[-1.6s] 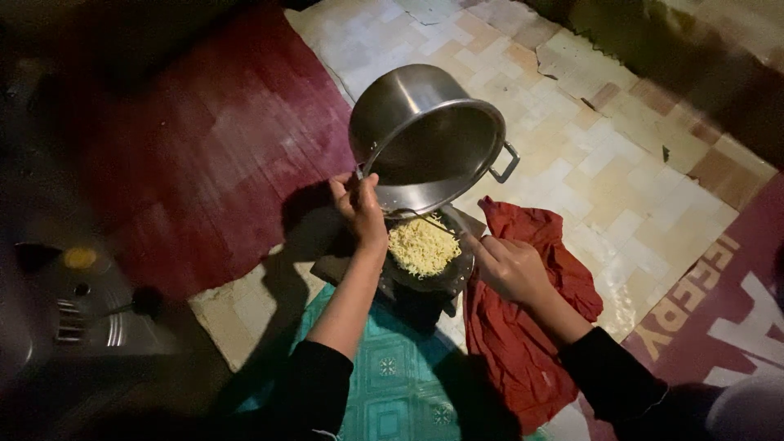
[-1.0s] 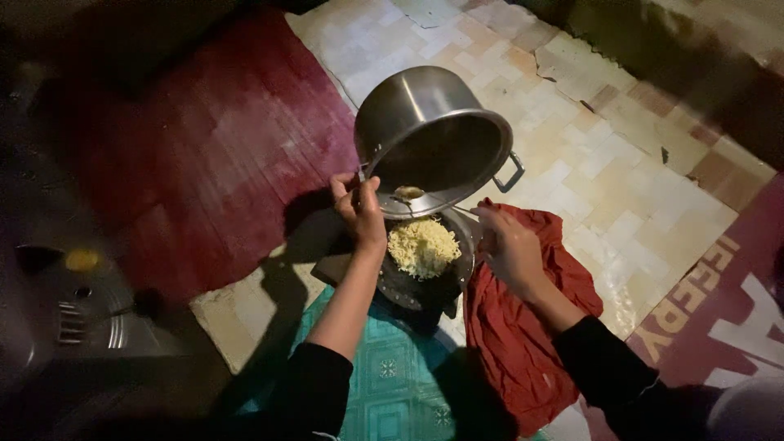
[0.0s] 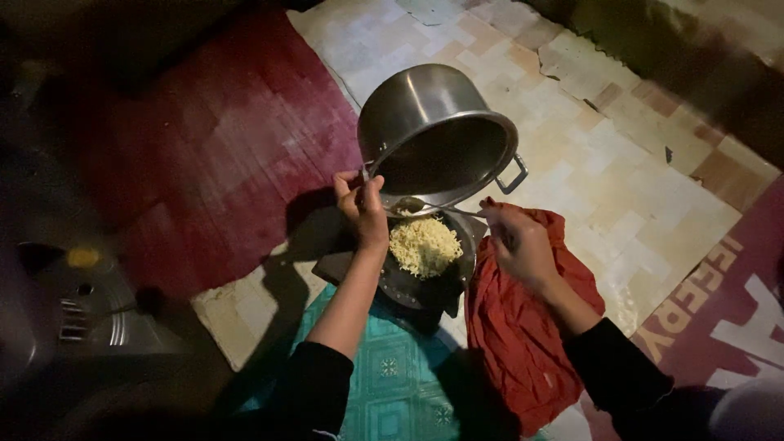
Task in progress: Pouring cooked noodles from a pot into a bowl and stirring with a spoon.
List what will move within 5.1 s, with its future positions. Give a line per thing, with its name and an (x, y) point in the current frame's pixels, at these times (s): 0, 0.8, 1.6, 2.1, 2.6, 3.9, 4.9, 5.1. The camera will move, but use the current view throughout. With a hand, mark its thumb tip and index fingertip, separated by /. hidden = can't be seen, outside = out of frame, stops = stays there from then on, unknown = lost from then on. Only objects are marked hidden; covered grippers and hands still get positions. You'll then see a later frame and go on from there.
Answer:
steel cooking pot: (436, 140) (441, 139) (445, 136) (444, 137) (442, 140) (335, 146) (293, 197) (289, 203)
long-handled metal spoon: (456, 211) (465, 219) (464, 227) (467, 218) (481, 175) (464, 243) (486, 228) (499, 220)
left hand: (374, 178)/(373, 190) (377, 177)/(380, 195) (377, 176)/(383, 187) (377, 175)/(379, 197) (383, 176)/(381, 200) (301, 198)/(312, 196) (272, 229)/(286, 233) (278, 231)/(291, 237)
right hand: (496, 235)/(484, 211) (499, 243)/(486, 218) (487, 247)/(476, 228) (489, 239)/(478, 219) (488, 207)/(489, 176) (491, 266)/(482, 250) (511, 240)/(506, 230) (530, 224)/(526, 222)

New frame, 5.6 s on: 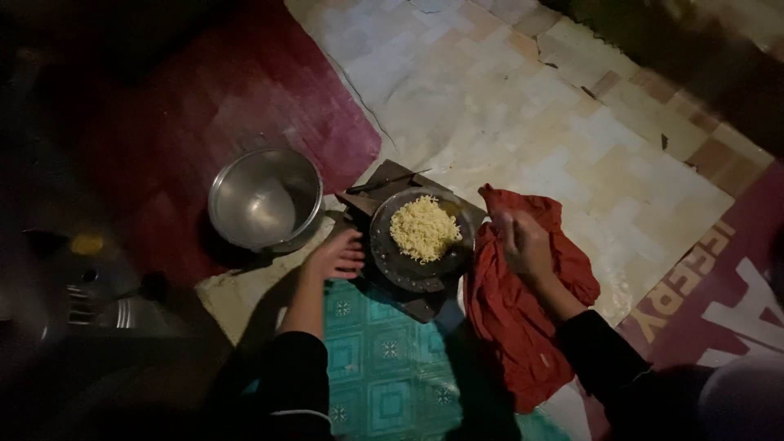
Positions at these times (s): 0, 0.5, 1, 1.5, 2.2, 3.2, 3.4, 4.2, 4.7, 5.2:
glass bowl of noodles: (424, 233) (410, 229) (415, 211) (437, 206) (429, 211) (430, 210) (431, 207) stops
long-handled metal spoon: (488, 213) (465, 219) (477, 208) (503, 181) (477, 224) (510, 218) (517, 214) (502, 219) (519, 216) (485, 214)
left hand: (360, 233)/(360, 248) (375, 236)/(378, 231) (364, 214)/(379, 209) (369, 216)/(388, 204) (370, 227)/(393, 218) (374, 221)/(403, 214) (372, 220)/(398, 213) (376, 218)/(401, 214) (375, 214)/(398, 207) (372, 214)/(396, 209)
right hand: (506, 215)/(503, 219) (467, 211)/(448, 211) (487, 202)/(459, 199) (524, 175)/(502, 174) (497, 243)/(496, 233) (534, 213)/(515, 214) (538, 211)/(518, 211) (526, 214)/(507, 216) (544, 210)/(523, 211) (521, 239)/(506, 225)

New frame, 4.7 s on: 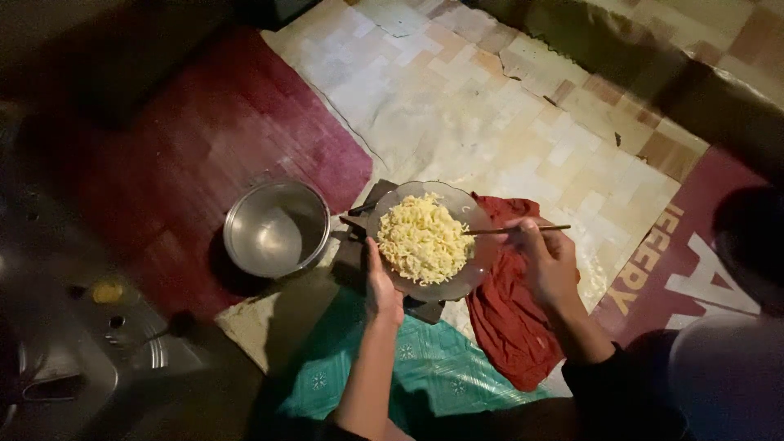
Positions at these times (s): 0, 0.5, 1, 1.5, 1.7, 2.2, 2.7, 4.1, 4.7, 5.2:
long-handled metal spoon: (506, 230) (475, 235) (504, 225) (495, 234) (508, 227) (501, 234) (477, 247) (485, 239) (510, 232) (500, 229)
right hand: (529, 223)/(509, 225) (512, 256)/(496, 243) (529, 222)/(519, 224) (518, 224)/(502, 228) (531, 218)/(512, 222) (526, 235)/(516, 235) (507, 267)/(502, 259) (512, 249)/(508, 246) (531, 224)/(523, 229) (524, 217)/(505, 221)

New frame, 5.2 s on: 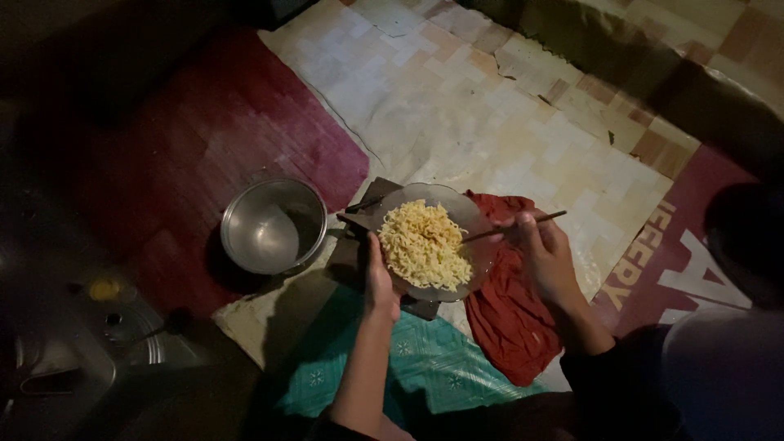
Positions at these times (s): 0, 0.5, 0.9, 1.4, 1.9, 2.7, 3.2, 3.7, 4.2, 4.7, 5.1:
long-handled metal spoon: (502, 229) (523, 223) (502, 224) (509, 216) (510, 223) (507, 220) (500, 229) (530, 218) (510, 230) (498, 229) (504, 218)
right hand: (527, 217)/(508, 221) (551, 209)/(528, 217) (532, 225)/(513, 224) (538, 223)/(529, 229) (534, 212)/(515, 219) (536, 227)/(523, 223) (521, 217)/(507, 224) (556, 206)/(534, 213) (532, 229)/(512, 231) (518, 228)/(503, 230) (528, 210)/(516, 211)

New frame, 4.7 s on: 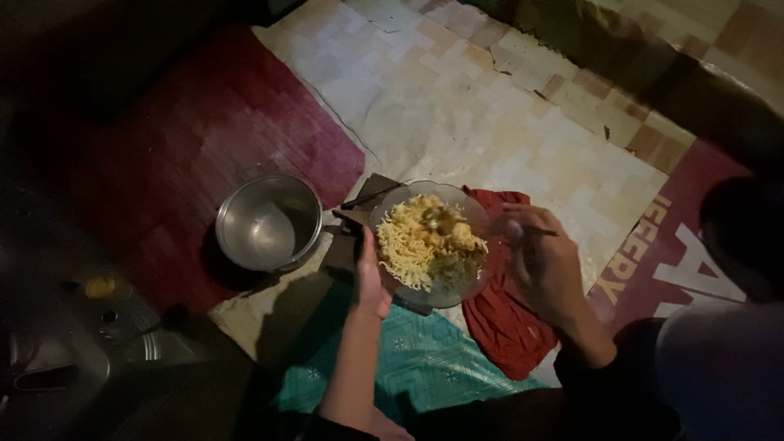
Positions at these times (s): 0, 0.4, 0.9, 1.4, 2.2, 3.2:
long-handled metal spoon: (492, 227) (499, 215) (521, 219) (511, 224) (513, 216) (509, 213)
right hand: (513, 225)/(498, 227) (523, 206)/(511, 208) (534, 212)/(522, 215) (535, 209)/(518, 214) (533, 209)/(518, 217) (541, 207)/(515, 210)

